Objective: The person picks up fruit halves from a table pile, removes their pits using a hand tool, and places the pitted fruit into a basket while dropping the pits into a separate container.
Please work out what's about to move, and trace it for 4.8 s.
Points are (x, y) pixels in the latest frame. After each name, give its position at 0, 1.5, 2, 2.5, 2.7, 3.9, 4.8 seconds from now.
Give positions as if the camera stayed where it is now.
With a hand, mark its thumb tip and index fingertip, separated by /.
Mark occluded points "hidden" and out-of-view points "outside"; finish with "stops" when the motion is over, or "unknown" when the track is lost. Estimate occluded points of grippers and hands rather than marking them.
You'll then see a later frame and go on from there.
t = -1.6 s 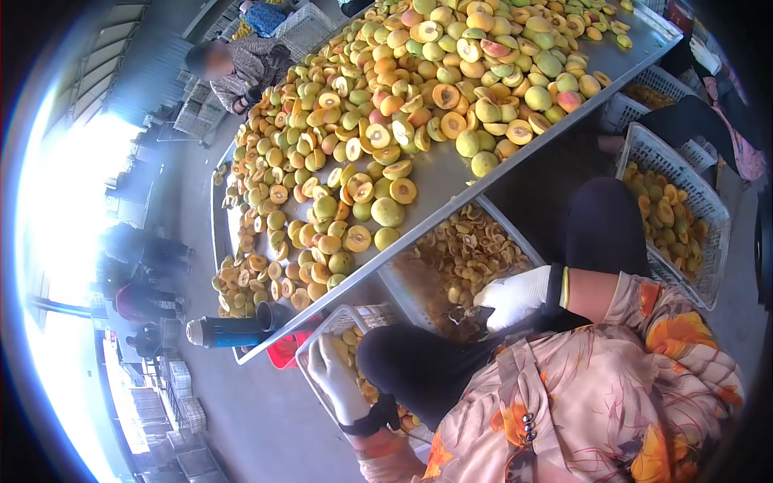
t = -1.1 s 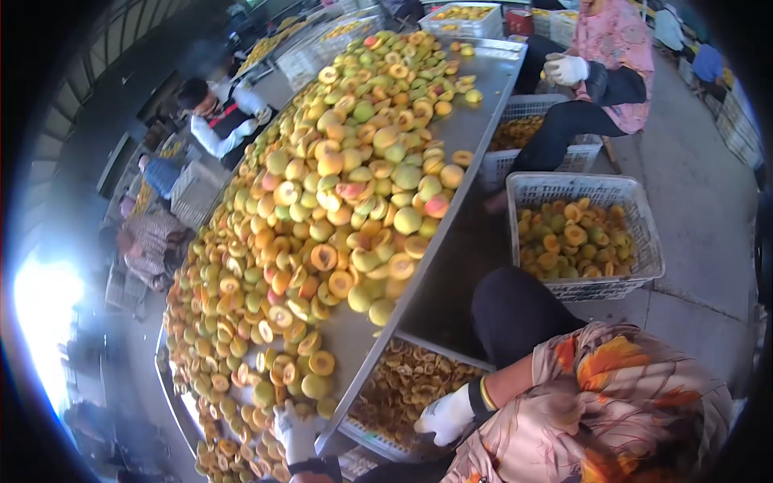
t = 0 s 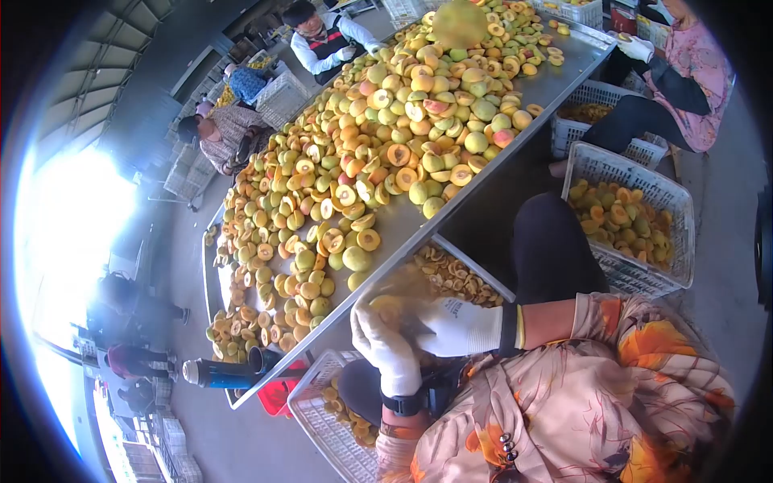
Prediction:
metal pitting tool: (411, 324) (433, 298) (428, 306) (400, 341) (410, 331) (399, 293) (406, 307)
yellow peach half: (386, 310) (428, 268) (405, 285) (373, 310) (343, 332) hidden hidden
left hand: (355, 307)/(375, 289) (392, 253)/(420, 259) (373, 271)/(404, 269) (347, 303)/(374, 296) (307, 333)/(338, 320) (349, 284)/(361, 252) (365, 287)/(364, 267)
right hand: (413, 338)/(402, 311) (447, 323)/(444, 321) (452, 330)/(457, 323) (435, 358)/(434, 357) (432, 345)/(424, 345) (400, 308)/(392, 286) (405, 320)/(394, 315)

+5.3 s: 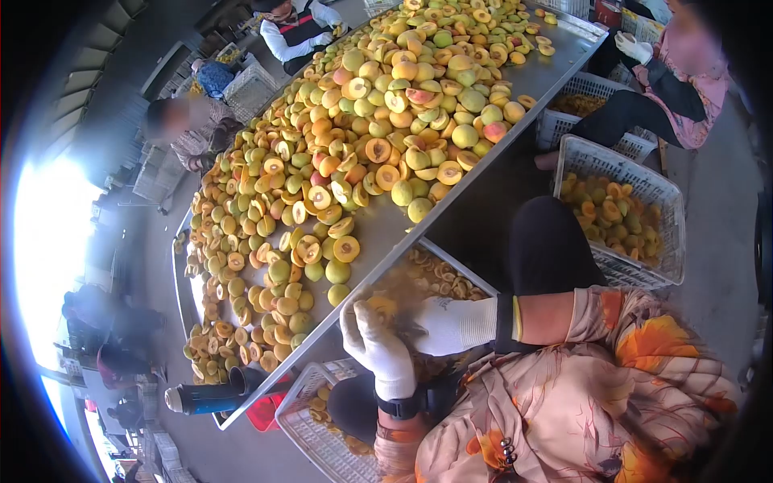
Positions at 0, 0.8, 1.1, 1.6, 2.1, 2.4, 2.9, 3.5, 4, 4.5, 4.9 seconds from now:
metal pitting tool: (408, 328) (428, 330) (424, 332) (433, 339) (439, 335) (435, 322) (423, 332) (403, 347) (416, 364) (428, 352) (405, 364)
yellow peach half: (380, 308) (401, 307) (399, 316) (409, 316) hidden hidden hidden hidden hidden hidden hidden
yellow peach half: hidden hidden hidden hidden hidden hidden (350, 248) (370, 334) (383, 354) (397, 334) (342, 362)
left hand: (354, 304)/(365, 291) (372, 306)/(382, 285) (366, 309)/(388, 295) (370, 305)/(408, 313) (306, 402)/(304, 401) (312, 297)/(295, 292) (355, 251)/(334, 243) (340, 334)/(358, 312) (348, 354)/(370, 334) (362, 319)/(393, 306) (309, 354)/(335, 344)
right hand: (407, 341)/(401, 330) (441, 356)/(440, 356) (439, 361)/(441, 361) (455, 370)/(461, 358) (457, 348)/(448, 345) (454, 332)/(442, 325) (447, 326)/(437, 319) (410, 360)/(401, 344) (418, 380)/(412, 370) (451, 376)/(451, 369) (442, 386)/(437, 383)

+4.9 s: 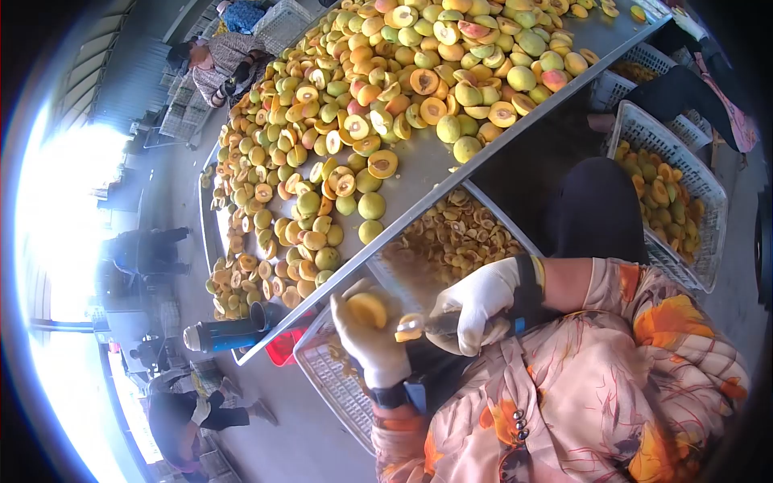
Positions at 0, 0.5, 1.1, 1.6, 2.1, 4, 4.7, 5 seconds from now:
metal pitting tool: (437, 324) (427, 308) (416, 290) (431, 325) (429, 323) (431, 329) (456, 264) (441, 255)
yellow-green peach half: (371, 232) (371, 231) (378, 284) (397, 314) (395, 318) (343, 336) hidden hidden
large yellow-green peach half: (371, 205) (371, 205) (371, 205) (371, 205) (371, 205) (371, 205) (363, 200) (403, 248)
left hand: (333, 300)/(362, 289) (369, 227)/(346, 229) (353, 296)/(365, 249) (360, 316)/(376, 287) (359, 316)/(378, 294) (335, 321)/(340, 309) (374, 205)/(365, 195) (370, 244)/(388, 215)
right hand: (473, 354)/(468, 349) (484, 275)/(482, 265) (425, 298)/(422, 294) (425, 338)/(412, 319) (440, 334)/(428, 321) (468, 350)/(466, 344) (472, 278)/(469, 265) (447, 273)/(449, 253)

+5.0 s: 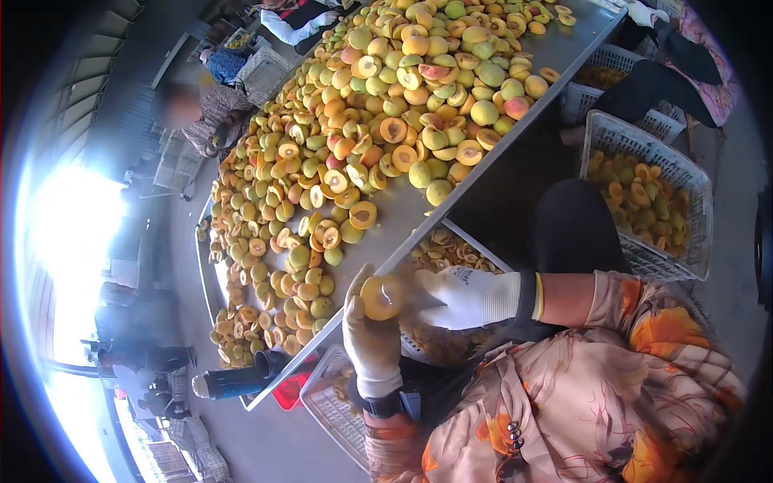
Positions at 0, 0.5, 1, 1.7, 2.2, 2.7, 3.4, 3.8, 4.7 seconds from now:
metal pitting tool: (415, 299) (438, 334) (436, 341) (452, 305) (444, 299) (434, 292) (441, 325) (439, 309) (441, 322)
large yellow-green peach half: (382, 297) (408, 324) (412, 321) hidden hidden hidden hidden hidden hidden
orange peach half: (362, 215) (362, 215) (362, 215) (362, 215) (367, 205) (392, 269) (417, 305) (436, 286) (417, 298)
left hand: (350, 297)/(366, 268) (379, 319)/(391, 294) (382, 315)/(397, 293) (319, 318)/(302, 311) (371, 212)/(355, 210) (394, 264)/(393, 246) (384, 292)/(398, 275) (403, 274)/(412, 259) (386, 290)/(397, 272)
right hand: (423, 315)/(423, 297) (433, 348)/(426, 328) (443, 358)/(434, 354) (466, 313)/(460, 306) (454, 325)/(453, 315) (444, 310)/(443, 294) (439, 344)/(422, 323) (452, 337)/(436, 326) (457, 356)/(459, 355)

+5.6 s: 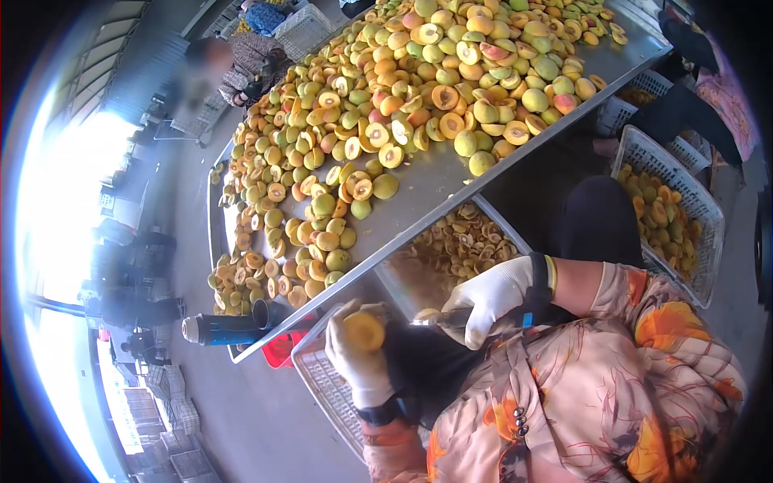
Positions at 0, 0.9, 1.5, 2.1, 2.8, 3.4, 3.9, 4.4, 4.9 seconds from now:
metal pitting tool: (447, 320) (457, 256) (448, 311) (445, 316) (445, 291) (463, 286) (454, 296) (467, 278) (460, 285)
yellow peach half: hidden (366, 197) (418, 291) (415, 300) (418, 276) (441, 256) (364, 304) hidden hidden
left hand: (340, 316)/(357, 304) (375, 206)/(371, 203) (393, 282)/(413, 263) (382, 298)/(402, 273) (395, 264)/(417, 256) (414, 238)/(440, 240) (356, 288)/(359, 281) (385, 197)/(365, 182) (381, 197)/(376, 185)
right hand: (473, 341)/(473, 333) (459, 270)/(458, 261) (443, 323)/(430, 301) (442, 333)/(427, 299) (448, 314)/(433, 295) (482, 324)/(481, 320) (490, 317)/(487, 315) (483, 284)/(478, 278) (487, 280)/(487, 278)

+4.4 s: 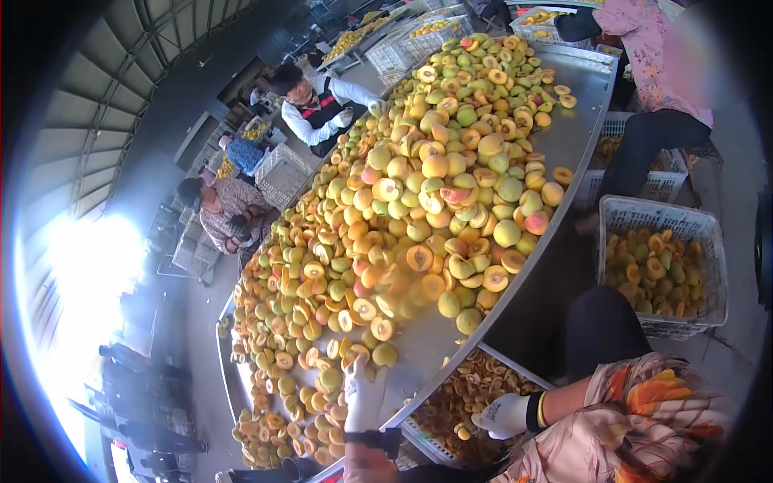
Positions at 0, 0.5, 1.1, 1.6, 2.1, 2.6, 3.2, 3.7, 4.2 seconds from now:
metal pitting tool: (476, 426) (467, 442) (452, 468) (459, 478) (460, 482) (484, 441) (475, 420) (456, 474) outside
yellow-green peach half: (385, 355) (379, 381) (419, 461) (430, 470) (397, 469) hidden hidden hidden hidden
orange peach half: (358, 355) (358, 355) (358, 355) (358, 355) (358, 355) (358, 355) (359, 365) (418, 467) outside
left hand: (384, 374)/(363, 361) (378, 384)/(373, 367) (394, 466)/(406, 442) (402, 478)/(408, 455) (366, 474)/(389, 451) (350, 382)/(325, 370) (366, 364)/(348, 356) (396, 476)/(405, 446) outside/(399, 473)
right hand: (491, 428)/(487, 422) (495, 424)/(496, 419) (456, 476)/(448, 463) outside/(438, 479) outside (498, 442)/(496, 434) (481, 427)/(478, 417) outside/(443, 468) outside

